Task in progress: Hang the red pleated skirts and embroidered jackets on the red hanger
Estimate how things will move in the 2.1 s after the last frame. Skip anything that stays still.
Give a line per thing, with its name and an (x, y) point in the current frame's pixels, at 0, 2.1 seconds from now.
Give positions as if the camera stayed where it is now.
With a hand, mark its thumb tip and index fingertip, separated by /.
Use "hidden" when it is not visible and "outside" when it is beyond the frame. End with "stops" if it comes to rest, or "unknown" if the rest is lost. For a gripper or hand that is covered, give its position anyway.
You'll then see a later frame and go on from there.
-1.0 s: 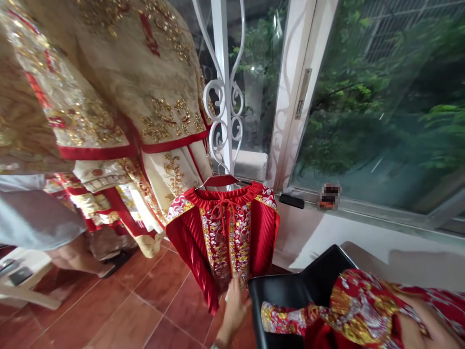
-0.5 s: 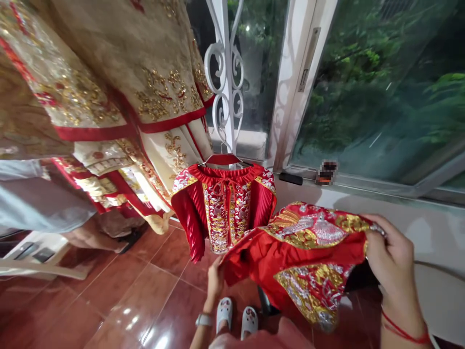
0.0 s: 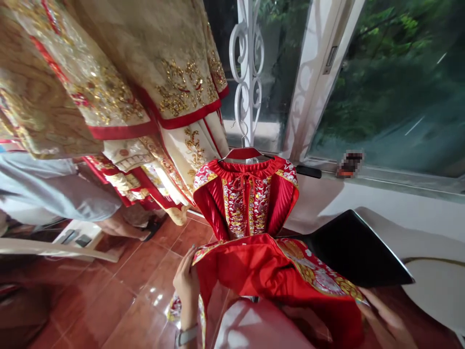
red and gold embroidered jacket: (272, 276) (205, 194)
left hand: (191, 265)/(198, 251) (220, 176)/(214, 161)
right hand: (348, 298)/(341, 285) (274, 179)/(270, 167)

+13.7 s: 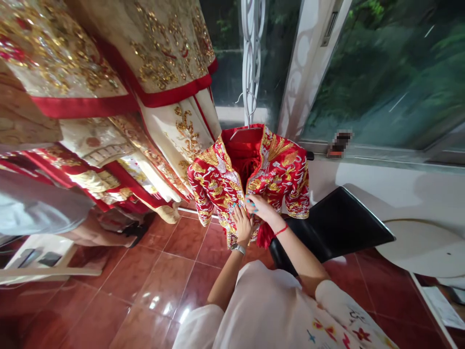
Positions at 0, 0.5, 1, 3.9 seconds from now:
left hand: (251, 217)/(243, 206) (249, 218)/(243, 205) (189, 156)/(192, 166) (248, 185)/(233, 174)
right hand: (242, 192)/(250, 198) (238, 154)/(242, 166) (295, 152)/(292, 142) (267, 215)/(277, 209)

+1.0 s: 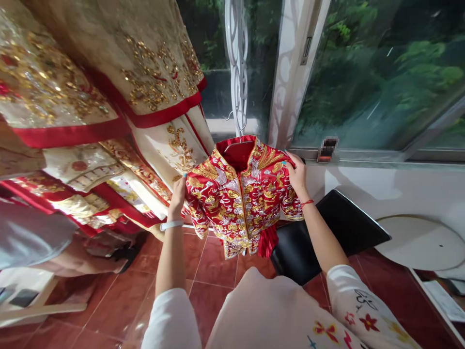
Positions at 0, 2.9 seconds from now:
left hand: (183, 173)/(186, 182) (245, 196)/(229, 187)
right hand: (287, 161)/(284, 152) (267, 225)/(275, 218)

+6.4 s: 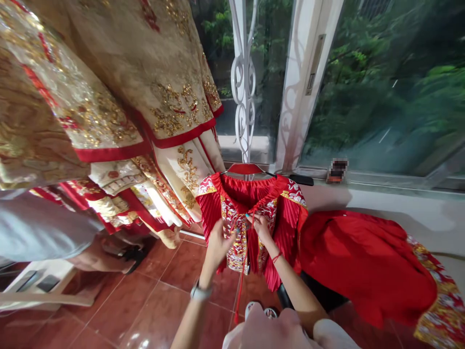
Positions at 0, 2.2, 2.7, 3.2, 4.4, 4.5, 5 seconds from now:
red pleated skirt with embroidered panels: (248, 218) (258, 260) (244, 246) (239, 224) (256, 220) (256, 220) (247, 219)
left hand: (238, 230)/(236, 227) (226, 280)/(236, 260) (192, 227)/(199, 209) unknown
right hand: (247, 214)/(248, 218) (275, 213)/(271, 209) (277, 181)/(278, 163) (275, 178)/(270, 168) (305, 175)/(299, 174) (303, 172)/(298, 172) (306, 176)/(298, 178)

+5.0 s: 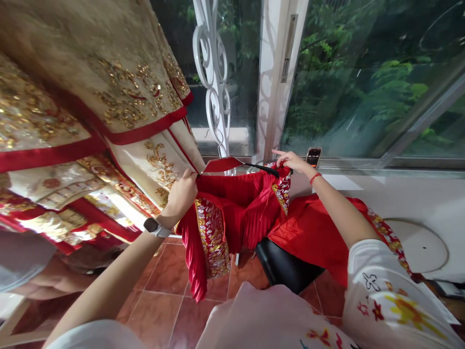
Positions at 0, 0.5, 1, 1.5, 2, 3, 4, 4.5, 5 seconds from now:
red pleated skirt with embroidered panels: (231, 215) (237, 210) (239, 201) (233, 209) (228, 207) (229, 212) (225, 214) stops
left hand: (194, 182)/(197, 180) (196, 183)/(200, 182) (197, 185)/(202, 182) (199, 185)/(202, 178) (211, 211)/(198, 195) (247, 247)/(247, 249) (241, 254)/(244, 254) (245, 240)/(240, 229) (239, 231)/(233, 217)
right hand: (285, 167)/(278, 169) (284, 161)/(272, 163) (282, 137)/(271, 139) (265, 161)/(249, 154) (256, 189)/(251, 178) (255, 244)/(255, 243) (242, 240)/(247, 245) (238, 243)/(245, 248) (232, 208)/(234, 215)

